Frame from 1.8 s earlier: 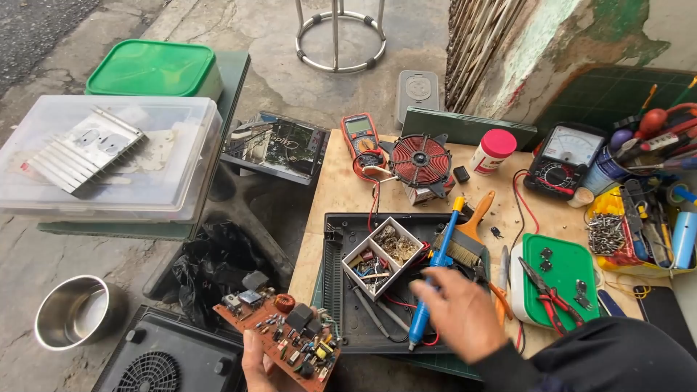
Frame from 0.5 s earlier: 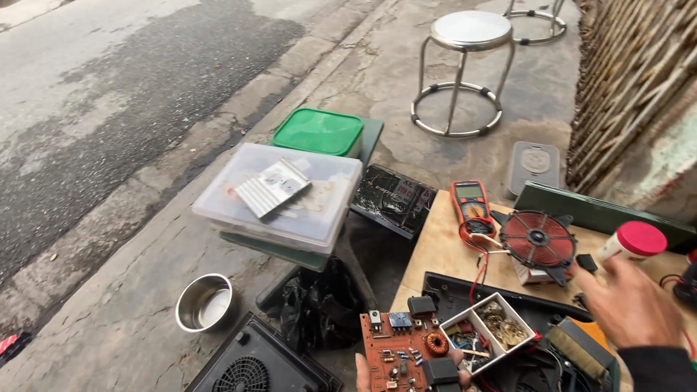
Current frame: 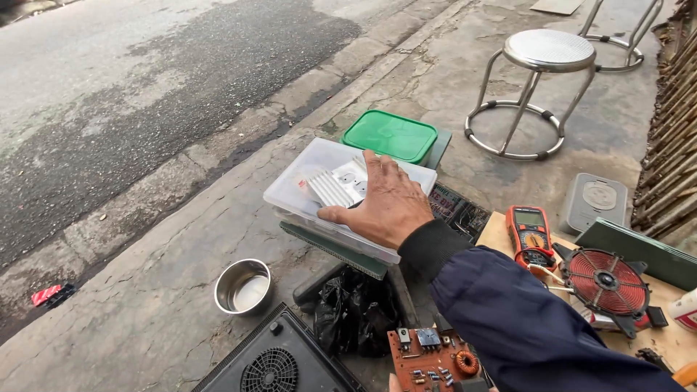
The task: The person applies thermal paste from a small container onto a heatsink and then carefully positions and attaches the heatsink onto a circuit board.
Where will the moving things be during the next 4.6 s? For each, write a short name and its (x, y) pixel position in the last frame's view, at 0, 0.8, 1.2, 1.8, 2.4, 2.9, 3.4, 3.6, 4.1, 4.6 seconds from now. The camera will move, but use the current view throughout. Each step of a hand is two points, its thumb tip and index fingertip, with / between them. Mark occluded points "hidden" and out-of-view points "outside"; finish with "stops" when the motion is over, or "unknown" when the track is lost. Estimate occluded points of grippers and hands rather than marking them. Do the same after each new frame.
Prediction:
brown circuit board: hidden hidden outside (528, 388) (527, 382) stops
finned aluminium heatsink: (339, 185) (588, 256) outside outside outside outside outside outside outside outside
right hand: (320, 213)/(368, 153) (565, 305)/(630, 230) outside outside outside outside outside outside outside outside

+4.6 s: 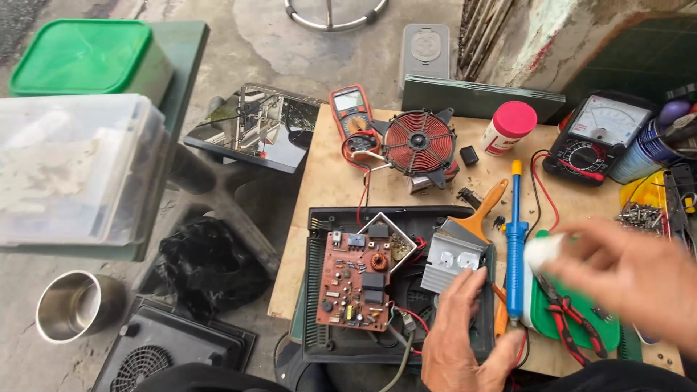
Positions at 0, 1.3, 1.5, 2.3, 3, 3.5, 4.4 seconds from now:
brown circuit board: (355, 280) (357, 281) (358, 281) (358, 284) (357, 283) (355, 283) (371, 257)
small white thermal paste jar: (543, 255) (419, 312) (420, 312) (410, 315) (409, 315) (409, 315) (403, 311)
small round jar lid: (560, 252) (435, 311) (436, 311) (426, 313) (425, 313) (426, 313) (417, 311)
left hand: (515, 337)/(484, 274) (330, 238)/(331, 225) (339, 239)/(337, 228) (344, 236)/(338, 236) (340, 237)/(339, 235) (339, 231)/(339, 235) (354, 262)/(359, 238)
right hand: (552, 265)/(556, 235) (436, 319)/(432, 297) (433, 317)/(429, 299) (424, 316)/(420, 298) (423, 316)/(418, 298) (424, 316)/(420, 297) (415, 311)/(414, 299)

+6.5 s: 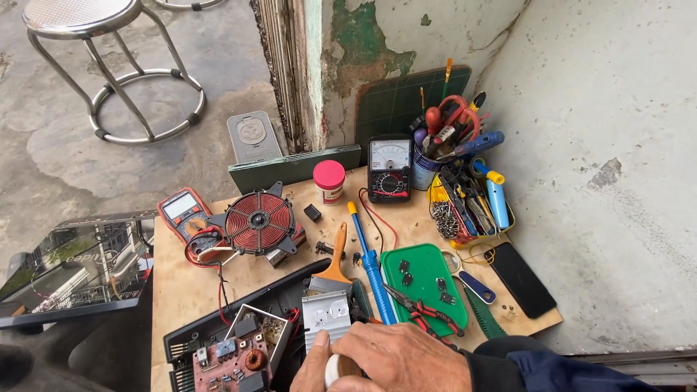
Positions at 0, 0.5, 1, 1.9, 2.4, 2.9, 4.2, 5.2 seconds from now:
small white thermal paste jar: (335, 373) (341, 353) (346, 336) (327, 354) (333, 368) outside outside outside
small round jar lid: (347, 368) hidden hidden (401, 219) stops
thin metal applicator tool: hidden hidden hidden hidden hidden (525, 336) (327, 380) outside
right hand: (335, 373)/(337, 360) (363, 344)/(335, 338) (364, 334)/(350, 318) (402, 226)/(406, 215) (485, 221)/(492, 223) (513, 309)/(514, 322) outside/(334, 384) outside

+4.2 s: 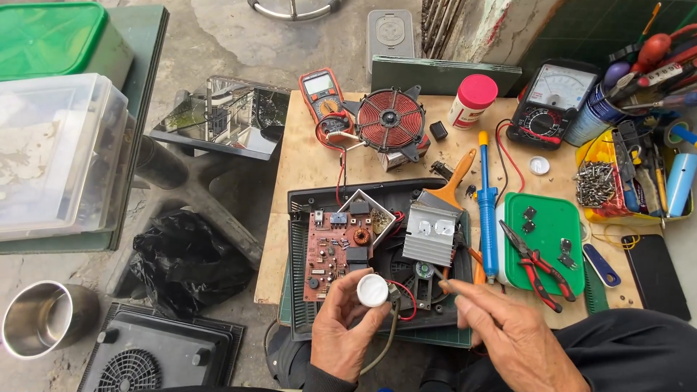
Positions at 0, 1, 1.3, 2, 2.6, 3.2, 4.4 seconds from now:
small white thermal paste jar: (372, 291) (363, 293) (362, 291) (354, 283) (329, 294) stops
thin metal applicator tool: (439, 277) (394, 296) (393, 301) (385, 286) (337, 219) stops
left hand: (387, 307)/(370, 274) (374, 298)/(364, 276) (373, 299)/(361, 276) (370, 293)/(348, 271) (345, 292)/(321, 282) (347, 290)/(327, 285) (347, 291)/(327, 285)
right hand: (464, 305)/(443, 283) (416, 312)/(408, 304) (411, 316)/(403, 309) (419, 306)/(409, 302) (354, 225)/(349, 217) stops

